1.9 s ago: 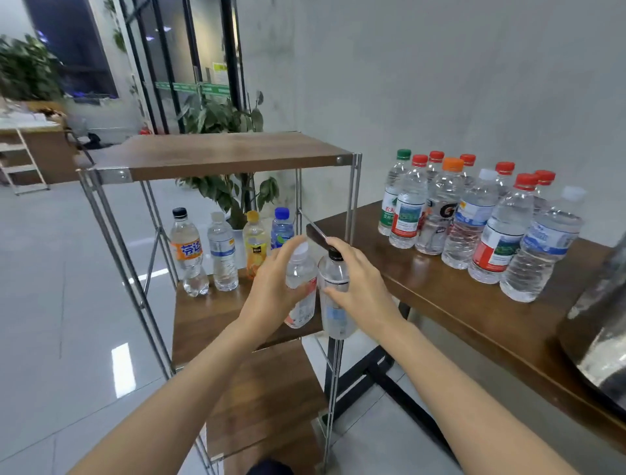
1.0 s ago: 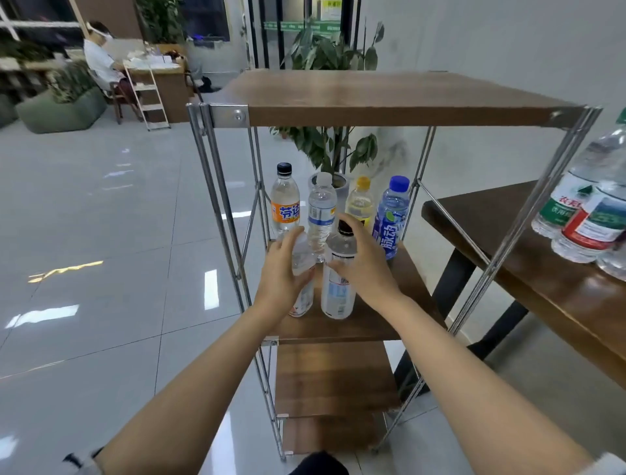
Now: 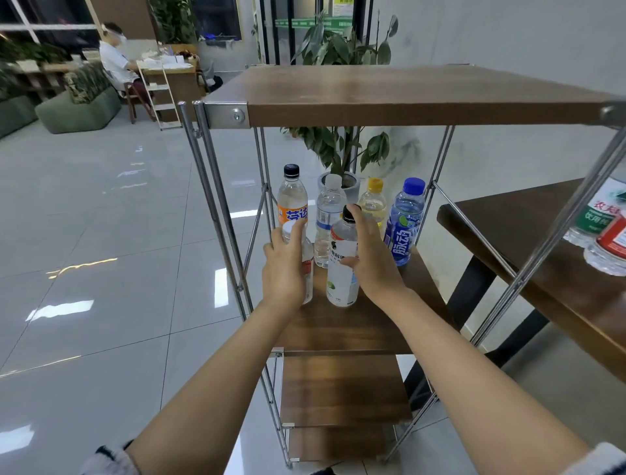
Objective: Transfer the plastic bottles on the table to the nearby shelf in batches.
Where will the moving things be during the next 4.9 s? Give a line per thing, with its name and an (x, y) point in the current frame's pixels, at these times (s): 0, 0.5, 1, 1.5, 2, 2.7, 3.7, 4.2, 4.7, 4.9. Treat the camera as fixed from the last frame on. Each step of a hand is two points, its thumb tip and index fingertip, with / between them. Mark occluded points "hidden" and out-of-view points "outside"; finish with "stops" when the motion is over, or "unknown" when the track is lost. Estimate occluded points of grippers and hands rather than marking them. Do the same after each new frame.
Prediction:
white-capped bottle with red and white label: (304, 265) (305, 254) (305, 248) (304, 246) (295, 247) stops
black-capped bottle with white label: (343, 260) (333, 246) (328, 240) stops
left hand: (291, 270)/(302, 221) (297, 253)/(303, 209) (302, 242)/(304, 200) (309, 225)/(315, 203) (339, 277)/(338, 236) outside outside outside outside outside
right hand: (344, 255)/(349, 203) (336, 244)/(339, 192) (331, 239)/(333, 187) (331, 237)/(333, 185) (361, 272)/(361, 240) outside outside outside outside outside

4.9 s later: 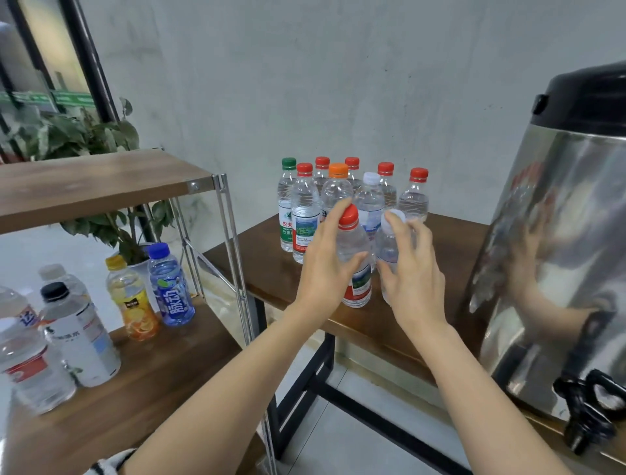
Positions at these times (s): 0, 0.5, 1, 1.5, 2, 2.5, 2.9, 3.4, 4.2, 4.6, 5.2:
red-capped water bottle with landscape label: (353, 258) (225, 330) (119, 362) (130, 339) (136, 318) (138, 307) (138, 304) (138, 304) (131, 304) stops
white-capped water bottle with blue label: (390, 256) (265, 324) (156, 357) (161, 329) (164, 308) (162, 299) (163, 296) (163, 296) (167, 289) stops
left hand: (370, 252)/(348, 200) (237, 326)/(198, 260) (130, 342)/(87, 295) (139, 320)/(102, 283) (142, 305)/(102, 267) (140, 296)/(105, 260) (140, 292)/(106, 257) (140, 296)/(107, 257) (197, 304)/(200, 282) (281, 251)/(285, 228) (315, 187)/(310, 162)
right hand: (377, 264)/(387, 214) (265, 312)/(266, 254) (154, 345)/(147, 292) (151, 318)/(158, 274) (158, 302)/(158, 261) (155, 290)/(154, 257) (153, 289)/(153, 254) (163, 290)/(151, 251) (215, 307)/(205, 285) (307, 259)/(298, 238) (360, 196)/(362, 165)

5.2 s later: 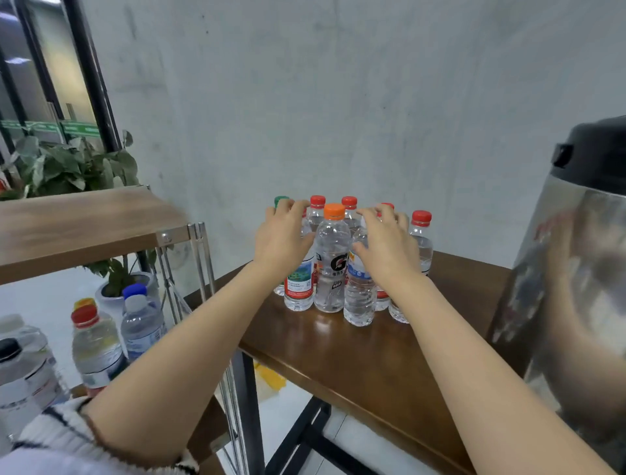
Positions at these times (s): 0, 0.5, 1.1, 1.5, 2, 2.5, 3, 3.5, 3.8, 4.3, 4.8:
red-capped water bottle with landscape label: (299, 266) (301, 260) (302, 262) (302, 269) (291, 302) (180, 401) outside outside outside outside outside
white-capped water bottle with blue and yellow label: (360, 276) (360, 274) (357, 275) (350, 281) (341, 309) (236, 387) (81, 454) (29, 461) (13, 453) outside (0, 443)
left hand: (310, 230)/(304, 204) (314, 237)/(297, 201) (317, 248)/(300, 206) (314, 262)/(299, 217) (309, 295)/(287, 238) (192, 393)/(147, 321) outside outside outside outside outside
right hand: (358, 241)/(360, 208) (346, 253)/(368, 204) (345, 257)/(360, 214) (337, 271)/(346, 225) (323, 304)/(330, 249) (213, 387)/(211, 313) (51, 449)/(44, 378) (0, 452)/outside outside outside outside

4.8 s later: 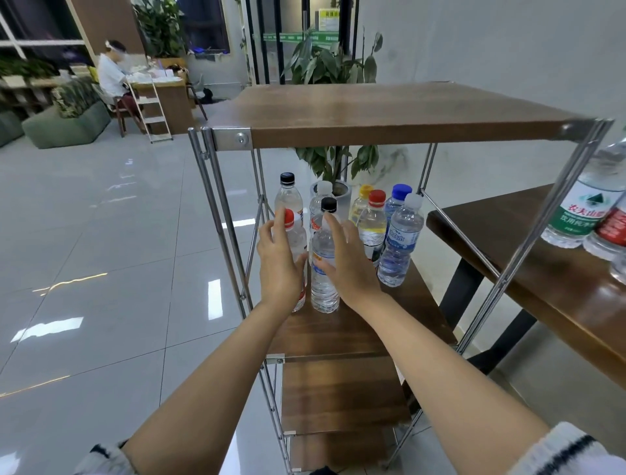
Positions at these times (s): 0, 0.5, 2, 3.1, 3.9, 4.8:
orange-capped Gatorade bottle: outside outside outside outside outside (426, 317)
red-capped water bottle with red label: outside outside outside outside outside (487, 344)
left hand: (303, 255)/(281, 208) (356, 279)/(354, 248) outside outside outside (457, 304)/(440, 236)
right hand: (316, 256)/(325, 211) (384, 294)/(381, 261) outside outside outside (460, 311)/(504, 252)

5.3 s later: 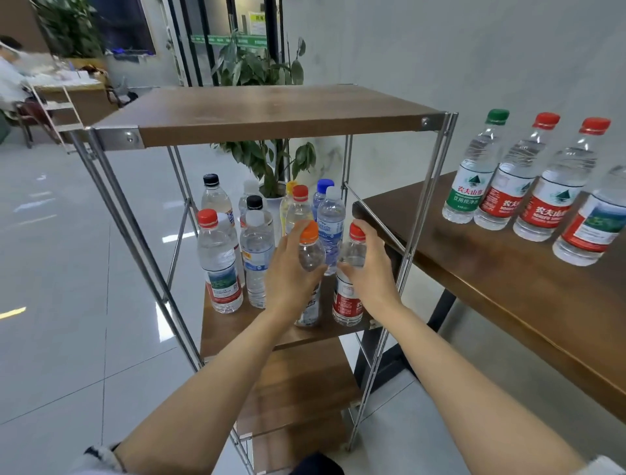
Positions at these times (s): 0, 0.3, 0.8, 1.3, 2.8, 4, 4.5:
orange-capped Gatorade bottle: (309, 275) (310, 265) (309, 253) (308, 249) (304, 241) stops
red-capped water bottle with red label: (350, 275) (346, 263) (342, 252) (338, 246) (340, 236) stops
red-capped water bottle with landscape label: (599, 214) (599, 214) (599, 214) (599, 214) (599, 214) (617, 203) (615, 201)
left hand: (330, 262)/(305, 219) (329, 253)/(305, 209) (326, 244)/(302, 205) (324, 241)/(301, 201) (537, 217)/(535, 202) (590, 145)/(601, 113) (589, 161)/(598, 114)
right hand: (335, 260)/(352, 218) (334, 251)/(349, 212) (327, 242)/(341, 204) (325, 239)/(336, 201) (568, 225)/(567, 197) (624, 174)/outside (612, 180)/outside

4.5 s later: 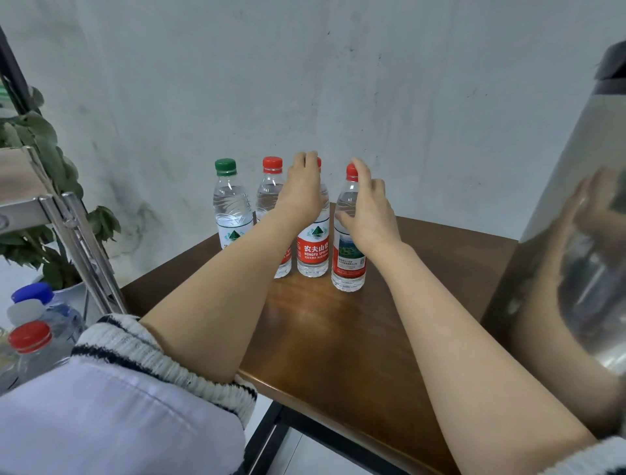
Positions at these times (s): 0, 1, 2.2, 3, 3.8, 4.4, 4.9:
red-capped water bottle with red label: (313, 221) (296, 262) outside outside outside stops
red-capped water bottle with landscape label: (349, 230) (334, 261) outside outside outside stops
left hand: (322, 195)/(313, 152) (312, 252)/(292, 194) outside outside outside outside/(112, 465) (243, 259)/(246, 233)
right hand: (340, 212)/(354, 159) (320, 259)/(334, 200) outside outside outside (187, 466)/(168, 432) (277, 266)/(268, 239)

